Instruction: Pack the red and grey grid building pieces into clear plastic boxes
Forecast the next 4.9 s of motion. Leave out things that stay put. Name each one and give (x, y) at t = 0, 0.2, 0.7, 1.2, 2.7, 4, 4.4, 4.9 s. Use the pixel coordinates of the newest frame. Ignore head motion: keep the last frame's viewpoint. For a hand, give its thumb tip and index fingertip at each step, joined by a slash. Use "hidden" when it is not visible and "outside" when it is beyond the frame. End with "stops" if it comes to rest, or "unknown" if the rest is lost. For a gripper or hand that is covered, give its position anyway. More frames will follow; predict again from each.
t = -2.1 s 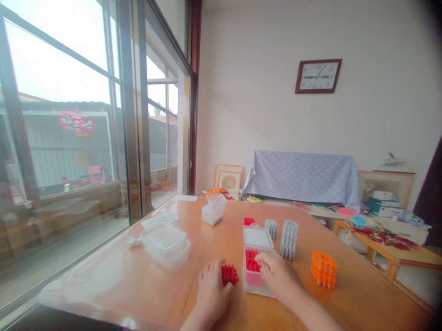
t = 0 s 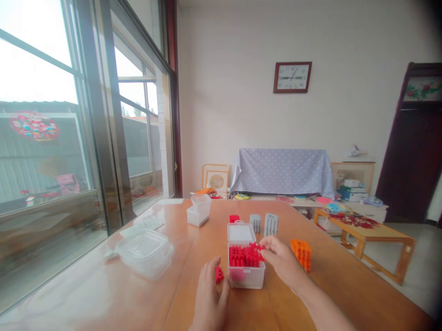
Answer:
left hand: (224, 279)/(220, 262) (224, 278)/(220, 262) (225, 278)/(222, 263) (224, 277)/(221, 263) (226, 274)/(223, 250) (210, 284)/(212, 264) (210, 281)/(211, 262) (221, 276)/(217, 254)
right hand: (263, 252)/(261, 250) (263, 256)/(261, 254) (263, 264)/(258, 262) (261, 261)/(257, 263) (255, 250)/(250, 249) (261, 260)/(255, 262) (261, 262)/(255, 266) (250, 255)/(242, 251)

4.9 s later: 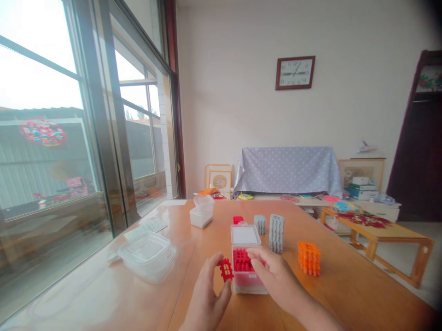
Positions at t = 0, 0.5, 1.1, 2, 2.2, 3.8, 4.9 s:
red grid piece: (227, 270) (241, 272) (257, 257) (256, 260) (256, 260) hidden hidden
left hand: (225, 281)/(220, 258) (237, 288)/(230, 259) (238, 288)/(237, 265) (238, 290)/(238, 267) (239, 291)/(238, 267) (231, 276)/(224, 259) (241, 282)/(240, 263)
right hand: (255, 260)/(247, 255) (246, 264)/(238, 258) (266, 255)/(263, 255) (269, 263)/(263, 265) (270, 266)/(263, 270) (271, 234)/(263, 234) (264, 280)/(267, 256)

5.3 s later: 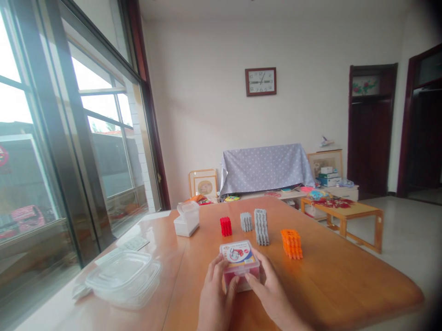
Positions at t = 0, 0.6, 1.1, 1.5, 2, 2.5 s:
clear box with cartoon label: (239, 265) (239, 265) (238, 266) (239, 266) (250, 253) (262, 240)
left hand: (233, 278)/(229, 264) (232, 276)/(229, 264) (226, 270)/(224, 262) (225, 265)/(229, 266) unknown
right hand: (251, 275)/(253, 251) (250, 272)/(253, 250) (258, 264)/(254, 255) (258, 262)/(249, 256) unknown

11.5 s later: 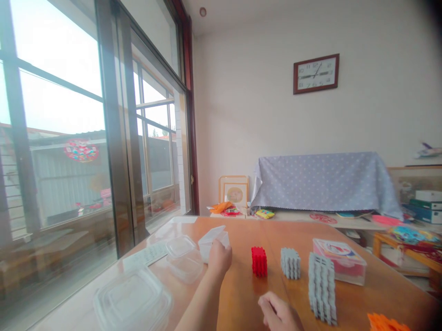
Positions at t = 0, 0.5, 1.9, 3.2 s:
clear hinged plastic box: (213, 246) (227, 280) outside (258, 301)
left hand: (229, 247)/(225, 247) (248, 297)/(242, 286) (231, 283)/(223, 267) (240, 255)/(235, 252)

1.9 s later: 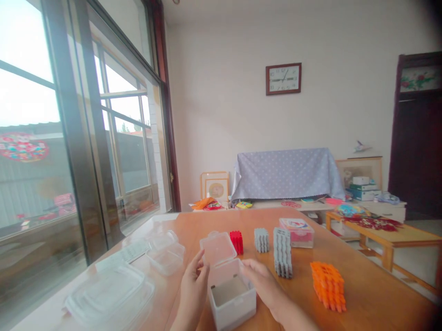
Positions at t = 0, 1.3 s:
clear hinged plastic box: (231, 294) (234, 271)
left hand: (211, 261)/(205, 251) (219, 238)/(215, 238)
right hand: (244, 266)/(238, 271) (247, 260)/(240, 254)

